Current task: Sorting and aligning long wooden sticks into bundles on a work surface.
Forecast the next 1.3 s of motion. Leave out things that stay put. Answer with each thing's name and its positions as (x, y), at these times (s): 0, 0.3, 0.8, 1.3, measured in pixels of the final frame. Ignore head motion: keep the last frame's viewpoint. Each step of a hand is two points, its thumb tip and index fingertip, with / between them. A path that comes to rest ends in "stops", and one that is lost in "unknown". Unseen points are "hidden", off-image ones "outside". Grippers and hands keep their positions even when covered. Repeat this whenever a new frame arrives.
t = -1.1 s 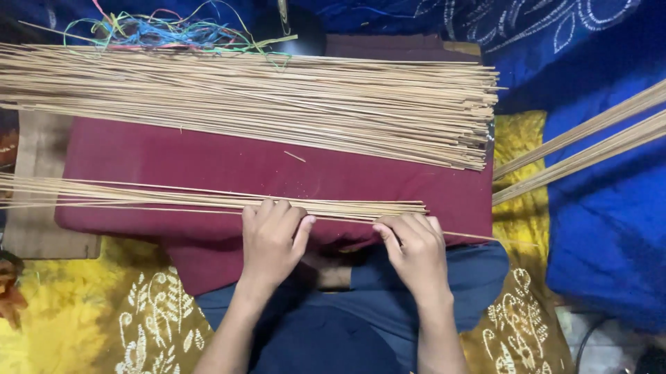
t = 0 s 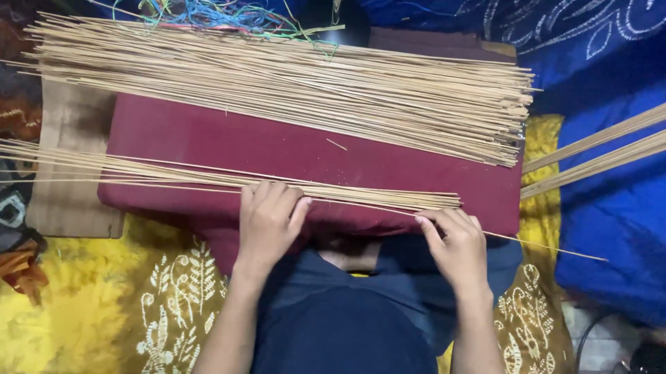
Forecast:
single thin wooden stick: (352, 205) (376, 225) (278, 208) (237, 195)
left hand: (311, 197)/(304, 197) (357, 219)/(346, 221) (357, 217)/(348, 217) (346, 205)/(340, 204)
right hand: (419, 219)/(416, 216) (380, 226)/(378, 228) (371, 219)/(369, 219) (408, 212)/(407, 211)

